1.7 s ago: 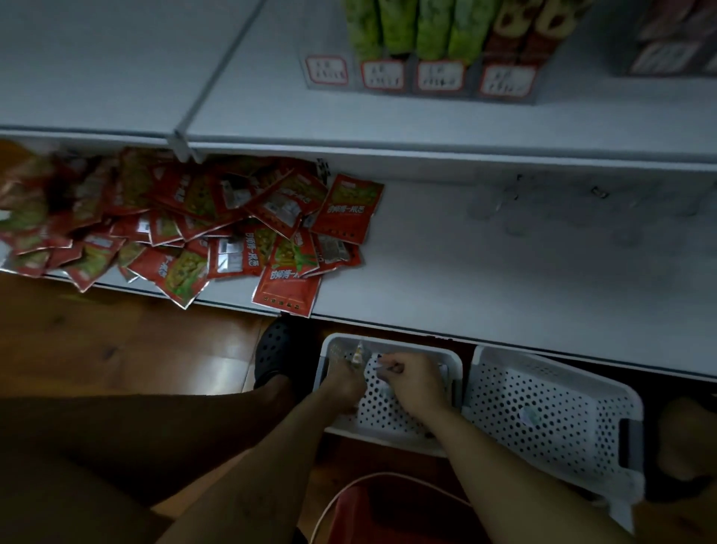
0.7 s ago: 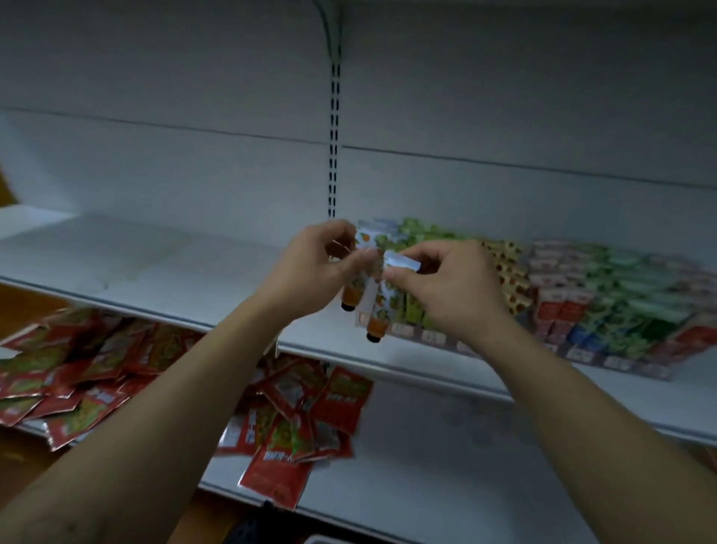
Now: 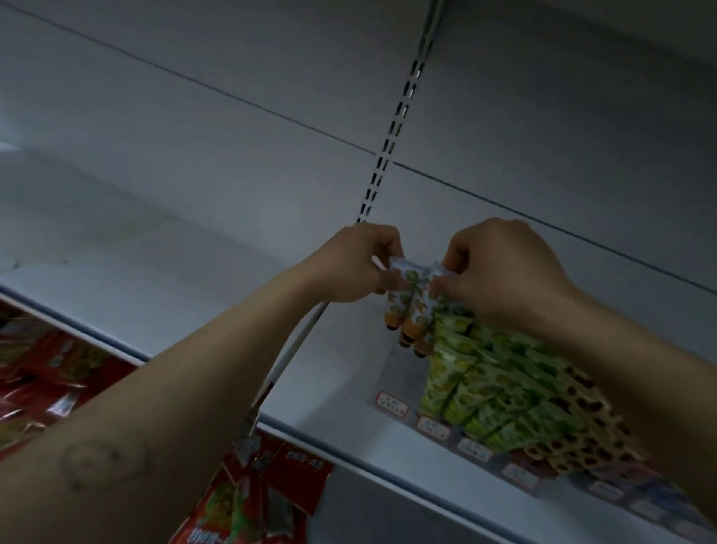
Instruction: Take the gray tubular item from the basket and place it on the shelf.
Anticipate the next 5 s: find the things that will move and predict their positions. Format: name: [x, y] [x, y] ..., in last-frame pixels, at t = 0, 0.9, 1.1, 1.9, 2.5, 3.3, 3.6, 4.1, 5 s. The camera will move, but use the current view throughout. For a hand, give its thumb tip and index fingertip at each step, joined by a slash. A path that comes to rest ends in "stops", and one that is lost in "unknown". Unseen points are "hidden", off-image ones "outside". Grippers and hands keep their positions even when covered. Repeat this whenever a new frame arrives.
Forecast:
gray fruit-print tube with orange end: [398, 293] [402, 312] [406, 315] [409, 331] [411, 327] hidden hidden hidden hidden
gray fruit-print tube with orange end: [423, 305] [427, 330] [427, 335] [429, 338] [429, 341] hidden hidden hidden hidden
left hand: [406, 281]/[396, 270] [395, 299]/[381, 286] [394, 304]/[385, 289] [412, 308]/[416, 304] [405, 314]/[401, 303] outside outside outside outside
right hand: [428, 279]/[447, 280] [418, 287]/[439, 281] [423, 297]/[449, 293] [421, 307]/[441, 311] [425, 309]/[426, 304] outside outside outside outside

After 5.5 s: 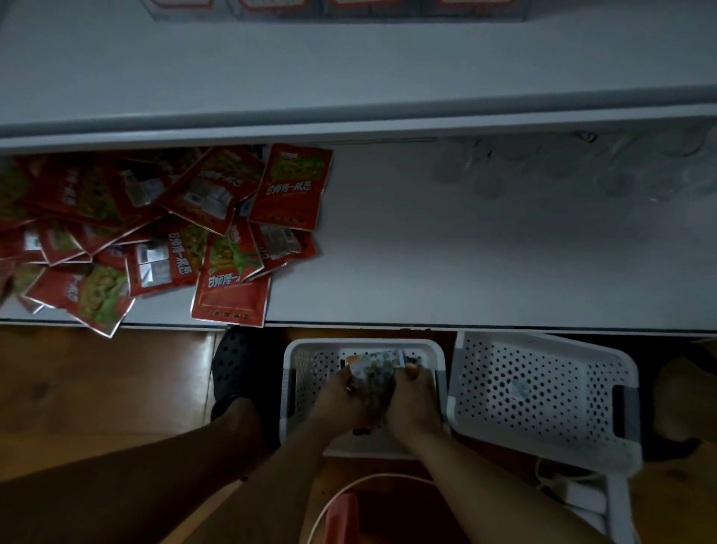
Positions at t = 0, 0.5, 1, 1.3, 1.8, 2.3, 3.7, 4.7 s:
gray fruit-print tube with orange end: [361, 376] [347, 366] [188, 297] hidden hidden outside outside outside
gray fruit-print tube with orange end: [410, 371] [402, 404] [268, 433] hidden hidden hidden hidden hidden
left hand: [361, 391]/[363, 382] [360, 359]/[352, 364] [220, 288]/[202, 271] unknown
right hand: [396, 381]/[395, 369] [392, 367]/[378, 366] [331, 394]/[296, 319] [41, 177]/[115, 193] unknown

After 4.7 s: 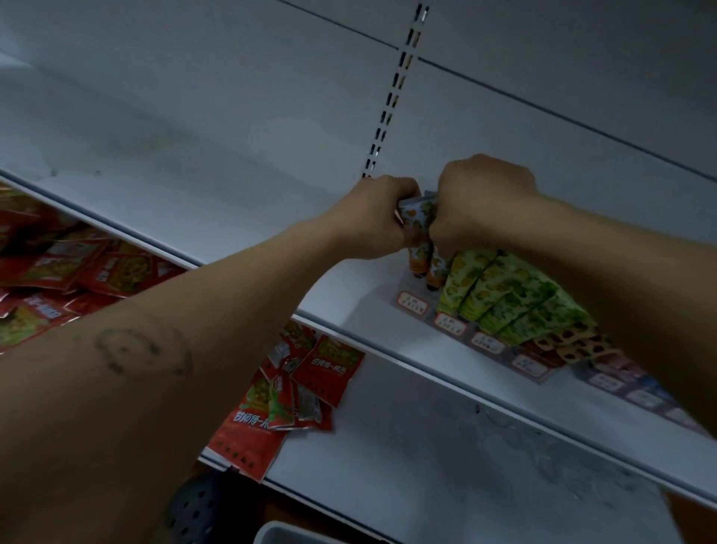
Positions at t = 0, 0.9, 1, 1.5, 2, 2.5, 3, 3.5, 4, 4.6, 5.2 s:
gray fruit-print tube with orange end: [438, 260] [446, 254] [451, 254] hidden hidden hidden hidden hidden hidden hidden hidden
gray fruit-print tube with orange end: outside outside outside outside outside outside outside outside outside [448, 355] [417, 240]
gray fruit-print tube with orange end: outside outside outside outside outside outside outside outside outside [477, 391] [459, 252]
left hand: [425, 233]/[415, 215] [427, 244]/[435, 219] [429, 258]/[433, 219] [423, 444]/[424, 404] outside outside outside outside outside [486, 376]/[477, 353] [423, 252]/[403, 230]
right hand: [446, 231]/[456, 215] [455, 229]/[458, 224] [467, 242]/[476, 216] [464, 417]/[477, 382] outside outside outside outside outside [461, 389]/[477, 374] [445, 234]/[460, 220]

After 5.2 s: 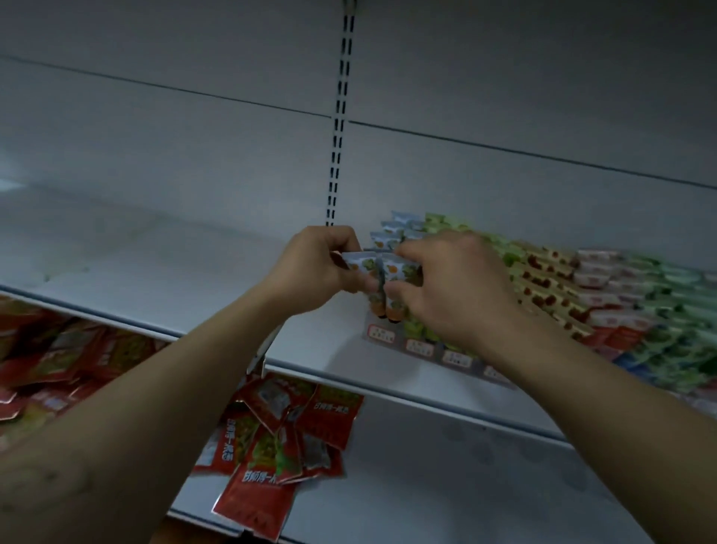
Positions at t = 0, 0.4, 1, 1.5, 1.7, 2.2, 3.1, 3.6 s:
gray fruit-print tube with orange end: [367, 278] [371, 280] [373, 283] [374, 282] [374, 283] [378, 291] [378, 295] [379, 298]
gray fruit-print tube with orange end: [395, 285] [392, 291] [392, 293] [398, 296] [395, 296] [400, 299] [403, 302] [404, 304]
left hand: [373, 289]/[351, 273] [375, 285]/[363, 267] [375, 289]/[367, 273] [382, 288]/[369, 274] [378, 286]/[370, 273] [381, 292]/[388, 272] [391, 301]/[382, 283] [401, 302]/[381, 265]
right hand: [379, 272]/[393, 257] [379, 277]/[395, 253] [392, 281]/[400, 269] [389, 296]/[400, 274] [385, 290]/[398, 271] [386, 287]/[396, 269] [402, 310]/[407, 283] [425, 324]/[437, 259]

